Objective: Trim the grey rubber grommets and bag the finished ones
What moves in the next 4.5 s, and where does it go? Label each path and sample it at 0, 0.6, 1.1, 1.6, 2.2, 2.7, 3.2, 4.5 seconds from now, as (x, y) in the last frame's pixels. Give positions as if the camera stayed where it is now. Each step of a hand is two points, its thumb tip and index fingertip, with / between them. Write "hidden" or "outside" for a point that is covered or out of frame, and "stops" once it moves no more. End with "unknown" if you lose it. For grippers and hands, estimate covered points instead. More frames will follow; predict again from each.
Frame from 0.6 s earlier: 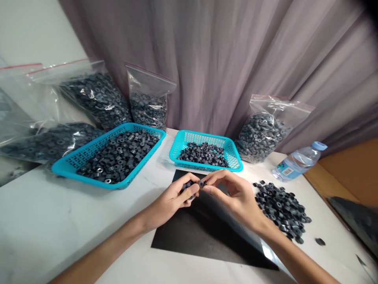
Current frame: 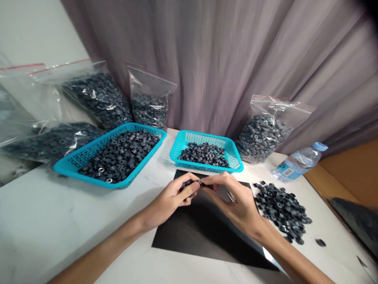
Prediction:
small handful of grey rubber grommets: (188, 186) (191, 189) (193, 195) (192, 196) (190, 189) (190, 190) (184, 185) hidden
grey rubber grommet: hidden hidden hidden hidden hidden (202, 185) (211, 176) hidden
left hand: (200, 184)/(202, 190) (201, 185)/(207, 186) (195, 180)/(202, 186) (198, 182)/(200, 189) (203, 187)/(201, 187) (202, 190)/(200, 189) (192, 185)/(192, 186) (300, 98)/(286, 100)
right hand: (209, 191)/(204, 185) (208, 190)/(207, 181) (201, 194)/(196, 175) (204, 194)/(201, 182) (208, 188)/(204, 180) (206, 188)/(206, 186) (219, 177)/(216, 180) unknown

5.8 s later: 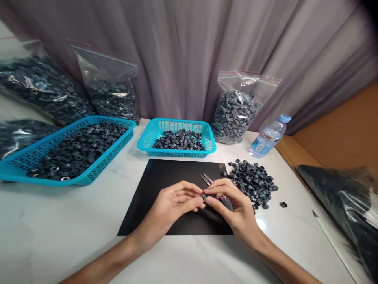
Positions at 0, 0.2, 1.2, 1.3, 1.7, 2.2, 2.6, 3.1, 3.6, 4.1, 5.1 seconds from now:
pink thread snips: (213, 185) (214, 187) (211, 200) (211, 199) (213, 199) (214, 201) (213, 202) (215, 203) (214, 204) (215, 203) (218, 201)
grey rubber grommet: (203, 197) (202, 195) (195, 193) (195, 194) (199, 196) (201, 198) (201, 200) (202, 201) stops
left hand: (203, 198)/(203, 194) (201, 196)/(205, 189) (198, 198)/(194, 193) (199, 199)/(195, 195) (200, 200)/(198, 193) (200, 201)/(201, 195) (200, 200)/(206, 198) (202, 201)/(210, 200) stops
right hand: (211, 197)/(206, 192) (214, 189)/(213, 177) (216, 208)/(210, 188) (216, 208)/(210, 189) (220, 208)/(216, 189) (220, 208)/(215, 190) (222, 210)/(216, 191) (222, 210)/(218, 192) (222, 209)/(218, 194) (225, 210)/(219, 192) (227, 205)/(222, 191)

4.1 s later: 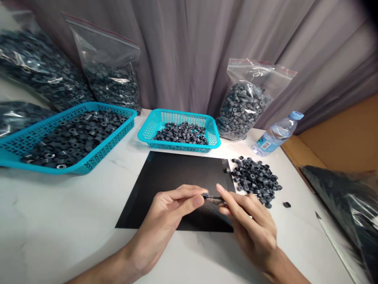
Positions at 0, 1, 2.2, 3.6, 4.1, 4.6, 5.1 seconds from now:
pink thread snips: (219, 200) (222, 198) (205, 199) (225, 203) (224, 201) stops
small turquoise basket of grommets: (180, 131) (180, 131) (180, 125) (173, 157) stops
left hand: (204, 197)/(209, 195) (205, 198)/(211, 197) (179, 125)/(175, 129) (190, 164)/(190, 165) (189, 164)/(187, 169) (190, 166)/(188, 171) (189, 162)/(184, 168)
right hand: (229, 207)/(225, 189) (230, 203)/(228, 188) (205, 201)/(199, 188) (232, 203)/(223, 196) stops

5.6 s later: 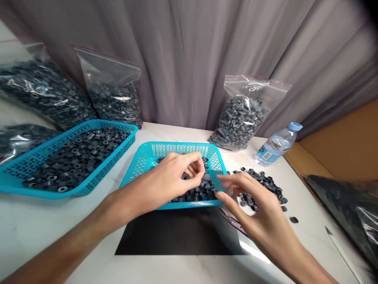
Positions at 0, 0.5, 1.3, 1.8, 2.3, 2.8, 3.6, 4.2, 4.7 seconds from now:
grey rubber grommet: hidden (211, 173) (215, 176) (217, 167) (220, 166) (219, 166) (213, 174) (222, 166) (219, 166)
grey rubber grommet: hidden hidden hidden (208, 158) (209, 164) (210, 164) (208, 164) (204, 164) (205, 167)
left hand: (204, 175)/(202, 179) (213, 184)/(214, 173) (211, 183)/(221, 178) (209, 163)/(207, 154) (209, 168)/(214, 160) (209, 167)/(214, 160) (209, 166)/(211, 158) (204, 161)/(212, 166) (203, 161)/(215, 168)
right hand: (224, 197)/(221, 182) (215, 180)/(214, 173) (220, 178)/(214, 171) (223, 169)/(216, 166) (224, 171)/(218, 166) (224, 172)/(220, 165) (217, 181)/(217, 175) (227, 170)/(225, 173) (223, 170)/(219, 169)

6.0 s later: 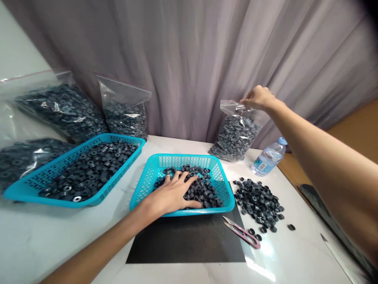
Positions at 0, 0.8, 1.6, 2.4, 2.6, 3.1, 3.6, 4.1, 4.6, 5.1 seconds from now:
small turquoise basket of grommets: (182, 184) (185, 172) (188, 161) stops
large handful of grey rubber grommets: hidden hidden (190, 195) (188, 207) (187, 207) (181, 201) stops
left hand: (201, 204)/(198, 176) (197, 165)/(195, 163) (187, 193)/(190, 194) (192, 207)/(193, 200) (192, 202)/(195, 193) (190, 196)/(193, 187) (174, 157)/(172, 155) (180, 168)/(180, 163) (192, 155)/(192, 150) (179, 164)/(179, 160)
right hand: (243, 90)/(250, 102) (205, 192)/(204, 188) (198, 164)/(198, 156) unknown

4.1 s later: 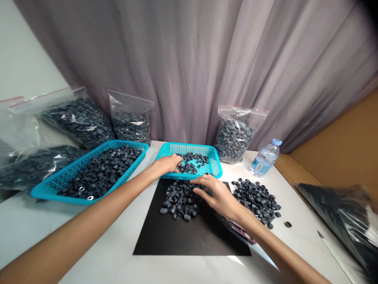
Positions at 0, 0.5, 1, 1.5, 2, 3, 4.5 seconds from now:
large handful of grey rubber grommets: (181, 201) (181, 201) (181, 201) (181, 201) (181, 201) (187, 197) (192, 191)
left hand: (182, 170)/(182, 166) (193, 157)/(193, 153) (181, 166)/(181, 163) (191, 160)/(191, 157) unknown
right hand: (195, 191)/(189, 185) (212, 210)/(210, 198) (215, 210)/(213, 197) (204, 204)/(204, 204) (209, 198)/(208, 197) (225, 176)/(226, 183) (214, 188)/(208, 186)

